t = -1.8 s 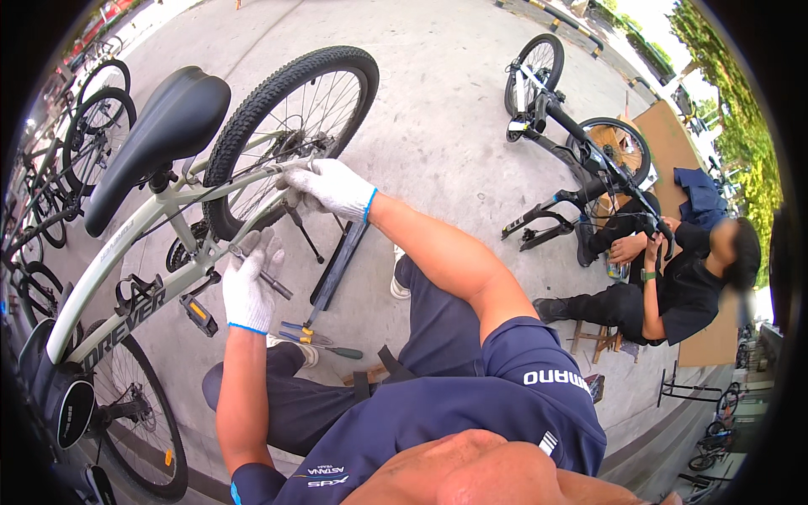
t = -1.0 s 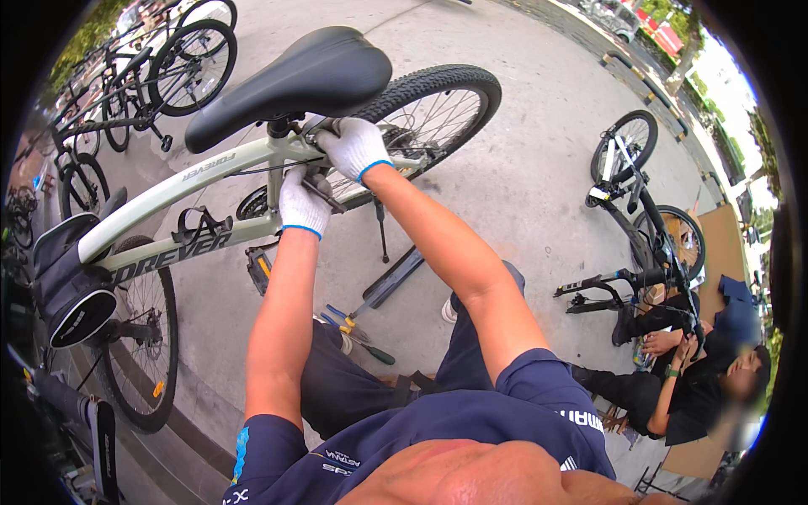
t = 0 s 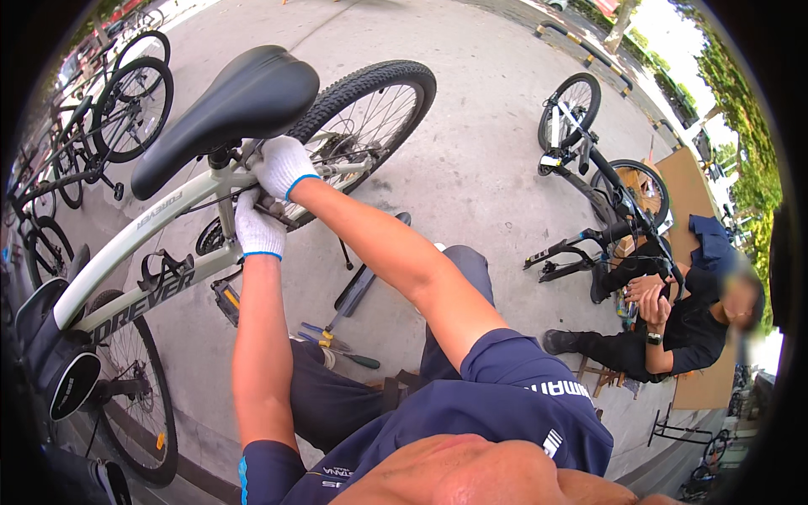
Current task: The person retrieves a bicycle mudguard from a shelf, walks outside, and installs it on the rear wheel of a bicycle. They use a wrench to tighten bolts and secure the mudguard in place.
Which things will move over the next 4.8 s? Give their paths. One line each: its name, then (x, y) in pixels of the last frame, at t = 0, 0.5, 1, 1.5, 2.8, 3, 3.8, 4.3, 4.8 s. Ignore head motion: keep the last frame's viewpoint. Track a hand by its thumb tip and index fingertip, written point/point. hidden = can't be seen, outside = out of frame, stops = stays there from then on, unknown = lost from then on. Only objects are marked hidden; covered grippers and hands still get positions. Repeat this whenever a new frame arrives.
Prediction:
L-shaped socket wrench: (274, 215) (280, 223) (286, 229) (305, 241) (306, 282) (300, 277) (334, 275) (338, 280) (354, 267)
silver hex key: hidden hidden hidden hidden hidden hidden (554, 358) (571, 343) (425, 248)
flat metal plate with holes: hidden (264, 140) (294, 152) (410, 221) hidden hidden hidden hidden hidden
left hand: (252, 188)/(257, 184) (251, 190)/(258, 191) (259, 193)/(268, 192) (284, 188)/(299, 191) (308, 238)/(315, 250) (304, 234)/(311, 246) (324, 226)/(339, 237) (327, 241)/(342, 235) (322, 239)/(351, 223)
right hand: (251, 158)/(263, 160) (262, 149)/(267, 148) (273, 162)/(261, 153) (416, 196)/(398, 181) (642, 448)/(640, 450) (554, 441)/(553, 441) (562, 335)/(555, 330) (589, 308)/(581, 296) (403, 224)/(387, 223)

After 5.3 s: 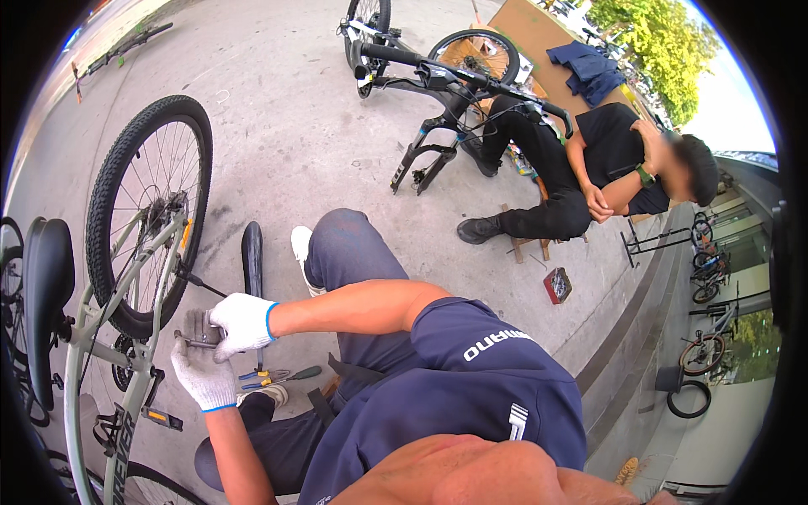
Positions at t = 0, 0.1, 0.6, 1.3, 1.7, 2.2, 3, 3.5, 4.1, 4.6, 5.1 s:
black plastic mudguard: (252, 263) (252, 263) (252, 263) (252, 263) (252, 263) (233, 282) (216, 237) (205, 239) (202, 234) (175, 199) (162, 217)
L-shaped socket wrench: (198, 342) (204, 338) (212, 289) (279, 320) (298, 328) (304, 326) (314, 324) stops
silver hex key: hidden hidden hidden hidden hidden hidden hidden (208, 225) (222, 229) (232, 232) (239, 235)
left hand: (177, 338)/(189, 311) (181, 335)/(194, 310) (192, 329)/(205, 324) (185, 344)/(202, 343) (172, 351)/(191, 351) (151, 371)/(165, 364) (273, 323)/(268, 334) (256, 326)/(246, 323) (253, 322)/(251, 331) (196, 331)/(188, 321) (168, 334)/(167, 323)
right hand: (223, 360)/(228, 332) (225, 353)/(229, 331) (223, 311)/(229, 303) (318, 335)/(317, 332) (305, 328)/(306, 328) (265, 315)/(280, 315) (232, 241)/(222, 243) (210, 232)/(211, 215) (229, 191)/(241, 201) (214, 147)/(219, 165) (197, 160)/(210, 176)

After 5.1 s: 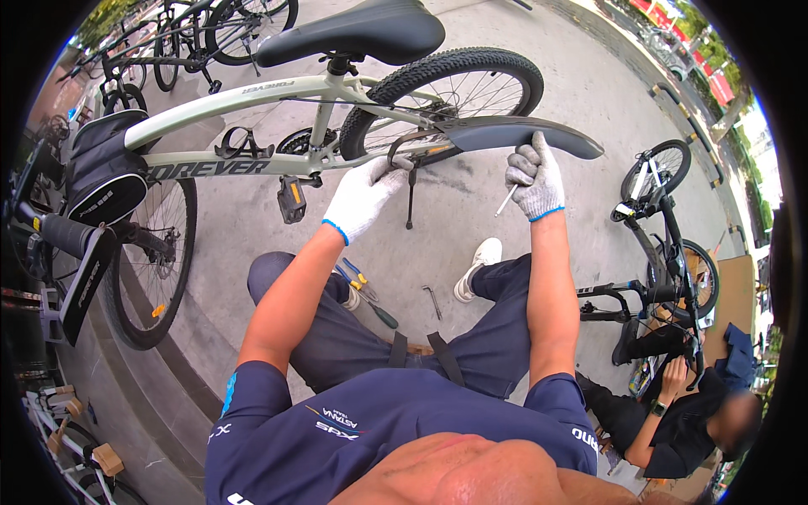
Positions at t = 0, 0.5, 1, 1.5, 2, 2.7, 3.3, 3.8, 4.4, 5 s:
black plastic mudguard: (511, 131) (513, 67) (489, 51) (488, 43) (490, 34) (497, 34) (495, 35) (494, 37) (491, 51) (475, 63)
silver hex key: (506, 199) (473, 121) (454, 110) (453, 104) (469, 119) (402, 102) (380, 96) (375, 103) (376, 115) (435, 153)
left hand: (401, 176)/(406, 171) outside (389, 4)/(377, 12) (384, 54)/(391, 50) (396, 53)/(407, 43) (391, 59)/(409, 40) (418, 48)/(432, 30) (409, 45)/(421, 30) (366, 48)/(372, 36) (329, 118)/(330, 115)
right hand: (538, 132)/(537, 151) (507, 67)/(505, 87) (475, 54)/(476, 77) (469, 50)/(472, 69) (463, 60)/(455, 78) (397, 108)/(395, 104) (380, 93)/(381, 88) (377, 102)/(369, 87) (377, 105)/(366, 90) (436, 153)/(434, 153)

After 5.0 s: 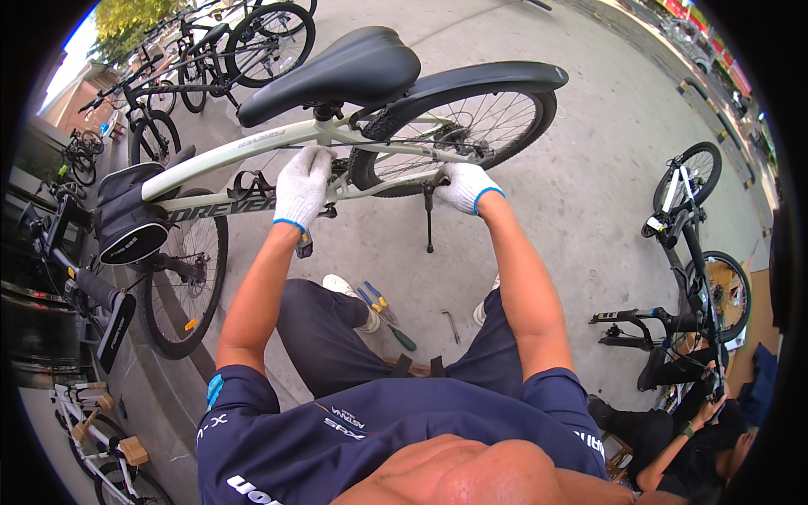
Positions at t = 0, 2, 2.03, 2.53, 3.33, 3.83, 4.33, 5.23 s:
left hand: (326, 160)/(329, 155) (354, 144)/(359, 136) (354, 143)/(358, 136) (357, 143)/(361, 136) (353, 145)/(353, 137) (347, 142)/(355, 133) (348, 145)/(353, 136) (360, 145)/(360, 140)
right hand: (439, 184)/(440, 183) (363, 148)/(369, 124) (363, 148)/(369, 124) (364, 148)/(369, 124) (363, 149)/(366, 125) (360, 150)/(362, 127) (363, 149)/(364, 128) (368, 146)/(368, 123)

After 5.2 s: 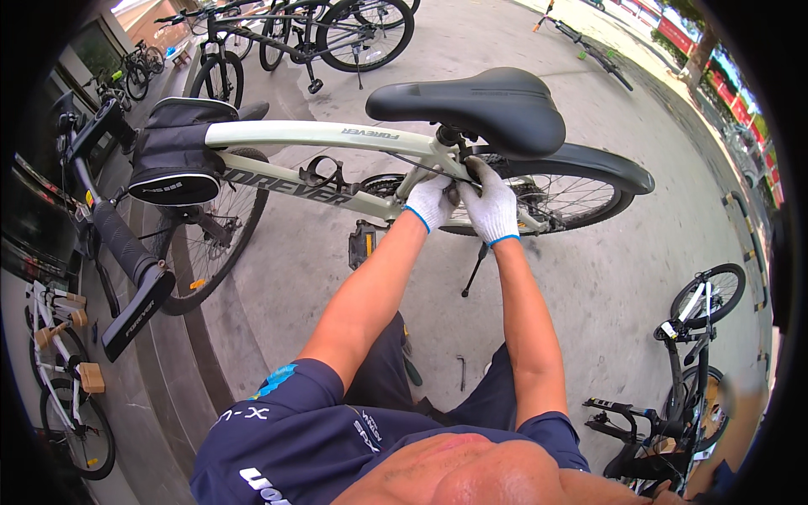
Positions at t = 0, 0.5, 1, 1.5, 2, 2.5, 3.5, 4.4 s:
left hand: (444, 173)/(446, 168) (444, 170)/(446, 162) (447, 173)/(444, 168) (438, 166)/(444, 164) (431, 162)/(442, 156) (437, 164)/(443, 169) (445, 166)/(448, 171) (438, 164)/(434, 173)
right hand: (465, 183)/(472, 159) (463, 182)/(473, 160) (463, 183)/(473, 160) (461, 185)/(471, 160) (461, 185)/(467, 161) (466, 162)/(471, 158) stops

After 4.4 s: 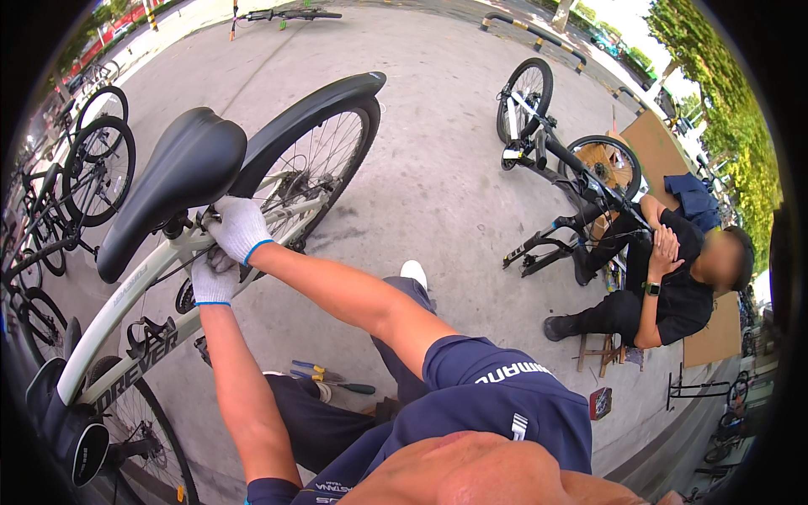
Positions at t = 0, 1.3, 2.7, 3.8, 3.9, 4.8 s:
L-shaped socket wrench: hidden (381, 343) (227, 286) stops
silver hex key: hidden hidden (241, 209) (256, 241) (252, 247) (254, 250)
left hand: (204, 240)/(206, 251) (340, 365)/(333, 354) (224, 245)/(224, 239) (213, 235)/(217, 244) stops
right hand: (211, 219)/(215, 215) (387, 342)/(388, 341) (257, 217)/(256, 213) (234, 230)/(242, 240) (227, 231)/(232, 245) (225, 220)/(226, 241)

